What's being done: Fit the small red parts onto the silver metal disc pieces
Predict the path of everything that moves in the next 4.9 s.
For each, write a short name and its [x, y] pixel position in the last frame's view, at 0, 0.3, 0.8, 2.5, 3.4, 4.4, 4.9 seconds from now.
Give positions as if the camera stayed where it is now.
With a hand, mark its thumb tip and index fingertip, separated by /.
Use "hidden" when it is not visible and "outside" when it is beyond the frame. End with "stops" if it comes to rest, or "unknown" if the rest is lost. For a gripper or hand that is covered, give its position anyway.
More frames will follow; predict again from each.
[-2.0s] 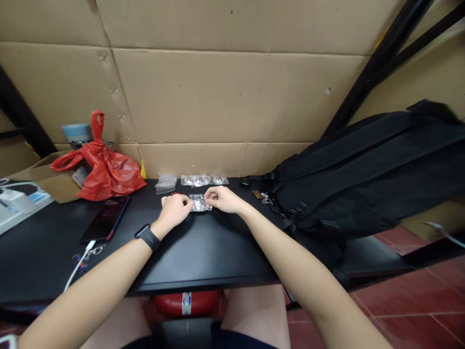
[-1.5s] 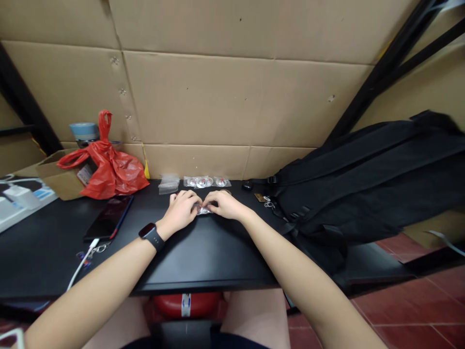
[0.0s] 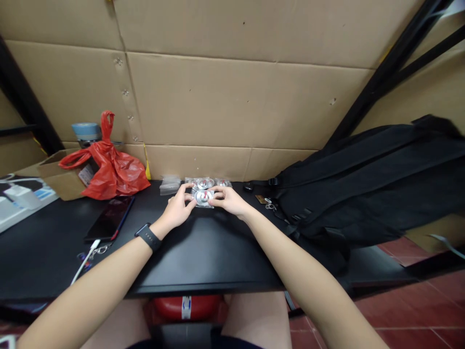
clear packet of silver discs: [203, 197] [203, 195] [203, 192] [217, 179] stops
silver metal disc: hidden hidden hidden [223, 193] [203, 183] [198, 192] [205, 202]
small red cord loop: hidden hidden hidden [183, 198] [188, 193] [193, 198] [208, 206]
left hand: [195, 201]/[195, 186] [195, 198]/[196, 186] [195, 197]/[197, 199] [182, 201]/[181, 201] [188, 191]/[189, 193] [196, 195]/[196, 199] [177, 200]/[182, 199]
right hand: [207, 203]/[206, 193] [206, 201]/[206, 194] [206, 195]/[211, 197] [224, 200]/[224, 193] [203, 195]/[206, 183] [201, 194]/[200, 200] [210, 200]/[208, 203]

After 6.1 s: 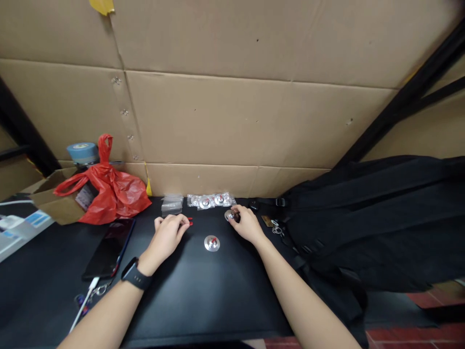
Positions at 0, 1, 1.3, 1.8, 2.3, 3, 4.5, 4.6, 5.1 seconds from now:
silver metal disc: [211, 243] [211, 243] [211, 243] [211, 243] [212, 244] [206, 229] [208, 225] [210, 224] [225, 213]
silver metal disc: [230, 215] [200, 228] [200, 228] [200, 234] [200, 237] [199, 228] [206, 225] [208, 224] [224, 213]
small red cord loop: [214, 241] [214, 241] [214, 241] hidden hidden [213, 226] [214, 226] [215, 224] [232, 214]
small red cord loop: [190, 221] [195, 224] [196, 226] [203, 232] [201, 233] [195, 226] [201, 225] [202, 224] [219, 211]
small clear plastic bag: hidden hidden hidden hidden hidden hidden [172, 206] [172, 206] [201, 229]
left hand: [188, 224]/[188, 227] [198, 229]/[200, 230] [196, 230]/[200, 229] [196, 224]/[200, 221] [203, 235]/[204, 236] [194, 225]/[195, 226] [181, 221]/[182, 217] [173, 220]/[175, 215] [201, 238]/[198, 228]
right hand: [232, 219]/[231, 211] [203, 240]/[206, 226] [201, 241]/[205, 228] [207, 229]/[207, 236] [208, 230]/[206, 235] [211, 228]/[211, 229] [206, 235]/[205, 220] [208, 234]/[207, 219] [222, 221]/[224, 208]

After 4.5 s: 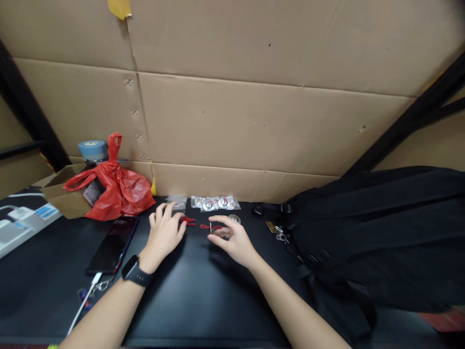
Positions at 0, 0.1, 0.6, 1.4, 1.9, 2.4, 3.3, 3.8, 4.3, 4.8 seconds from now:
silver metal disc: [211, 227] [213, 226] [230, 216] [230, 247] [221, 246] [218, 238] [213, 226] [213, 226] [214, 231] [213, 238]
silver metal disc: [210, 227] [212, 226] [228, 215] hidden hidden hidden hidden hidden hidden hidden
small red cord loop: [218, 228] [219, 226] [237, 217] [235, 246] [223, 240] hidden hidden hidden hidden hidden
small red cord loop: [204, 227] [206, 225] [223, 213] hidden hidden hidden hidden hidden hidden hidden
small clear plastic bag: [177, 205] [177, 205] [204, 230] [216, 241] [215, 241] [214, 238] [214, 233] [214, 233] [213, 230] [212, 238]
left hand: [185, 221]/[185, 218] [177, 220]/[179, 214] [204, 240]/[201, 229] [218, 256]/[215, 233] [217, 256]/[216, 236] [216, 255]/[217, 235] [212, 249]/[215, 235] [201, 243]/[209, 235] [203, 232]/[203, 239] [211, 244]/[211, 235]
right hand: [209, 237]/[209, 222] [211, 236]/[211, 221] [226, 224]/[228, 210] [233, 261]/[230, 248] [227, 254]/[219, 241] [221, 243]/[217, 231] [219, 232]/[217, 227] [233, 239]/[220, 234] [224, 233]/[223, 237] [224, 241]/[211, 234]

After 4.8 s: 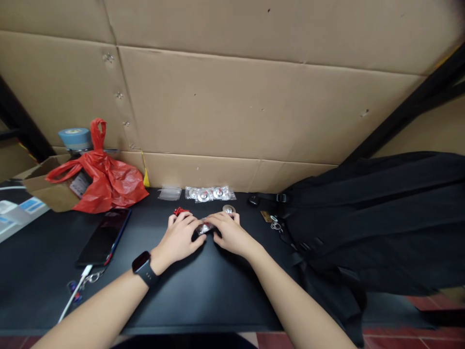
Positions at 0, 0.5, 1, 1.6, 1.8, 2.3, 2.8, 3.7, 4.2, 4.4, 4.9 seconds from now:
silver metal disc: [205, 229] [205, 224] [203, 227] [203, 229] [201, 228] [235, 193] hidden hidden hidden hidden hidden
small clear plastic bag: [205, 229] [205, 224] [202, 227] [202, 229] [200, 229] [236, 193] stops
silver metal disc: [229, 209] [229, 209] [229, 209] [229, 209] [229, 209] [229, 209] [229, 209] [226, 210] [194, 217] [194, 218] [195, 221]
left hand: [204, 235]/[204, 226] [193, 224]/[197, 215] [194, 228]/[195, 222] [192, 224]/[193, 227] [188, 222]/[190, 224] [184, 223]/[188, 224] [170, 212]/[174, 210] [189, 216]/[189, 219] [190, 218]/[192, 219] [190, 218]/[192, 219] [194, 218]/[197, 221]
right hand: [217, 232]/[204, 225] [214, 227]/[208, 216] [209, 235]/[205, 223] [208, 237]/[206, 228] [209, 233]/[207, 229] [237, 198]/[236, 194] [238, 197]/[235, 196] [222, 215]/[221, 210] [193, 227]/[194, 209] [192, 229]/[194, 212] [195, 233]/[197, 218]

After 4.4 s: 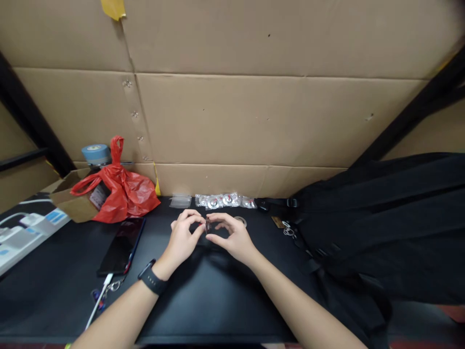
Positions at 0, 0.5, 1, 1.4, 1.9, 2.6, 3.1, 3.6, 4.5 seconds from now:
silver metal disc: [207, 226] [209, 228] [210, 227] [210, 227] [212, 230] [221, 244] stops
silver metal disc: [240, 222] [240, 222] [240, 222] [240, 222] [240, 222] [236, 223] [239, 220] [225, 220] [212, 228]
small red cord loop: [203, 226] [205, 227] [207, 228] [208, 228] [211, 230] [224, 242] [224, 242] [224, 242] hidden
small red cord loop: hidden hidden hidden hidden hidden hidden [194, 216] [206, 223] [207, 225]
left hand: [204, 226]/[206, 227] [207, 225]/[210, 229] [207, 228]/[211, 227] [206, 228]/[208, 228] [203, 224]/[209, 220] [190, 223]/[188, 219] [191, 217]/[192, 219] [204, 226]/[204, 226] [209, 228]/[210, 228]
right hand: [207, 237]/[208, 220] [210, 241]/[211, 226] [211, 240]/[213, 225] [211, 238]/[213, 224] [216, 231]/[214, 236] [229, 226]/[229, 223] [238, 223]/[238, 220] [224, 227]/[225, 214] [212, 240]/[213, 226]

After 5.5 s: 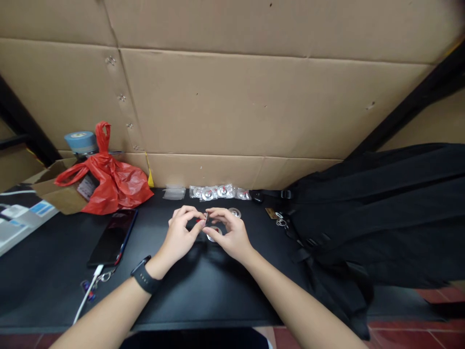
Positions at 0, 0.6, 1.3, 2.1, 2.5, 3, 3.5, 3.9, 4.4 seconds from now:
silver metal disc: [214, 234] [214, 234] [216, 235] [211, 223] [207, 222] [205, 224] [210, 219] [213, 216] [217, 213]
silver metal disc: [206, 219] [205, 219] [206, 230] [202, 222] [204, 222] [204, 224] [209, 219] [212, 217] [216, 213]
small red cord loop: hidden hidden hidden [216, 221] [215, 219] [214, 224] [218, 220] [220, 216] [224, 213]
small red cord loop: [203, 217] [203, 218] [208, 225] [198, 219] [199, 219] [200, 223] [204, 219] [207, 216] [210, 212]
small clear plastic bag: hidden hidden hidden [175, 194] [175, 194] [175, 194] [175, 194] [176, 194] [169, 202]
left hand: [203, 221]/[206, 221] [202, 220]/[202, 220] [209, 230]/[210, 225] [197, 221]/[199, 221] [203, 222]/[203, 223] [202, 224]/[204, 223] [175, 210]/[175, 198] [173, 211]/[178, 199] [169, 210]/[172, 211]
right hand: [204, 231]/[209, 219] [208, 223]/[207, 223] [214, 221]/[212, 224] [215, 221]/[215, 226] [209, 221]/[209, 223] [204, 235]/[203, 218] [209, 229]/[208, 215] [212, 227]/[209, 212] [216, 222]/[214, 209]

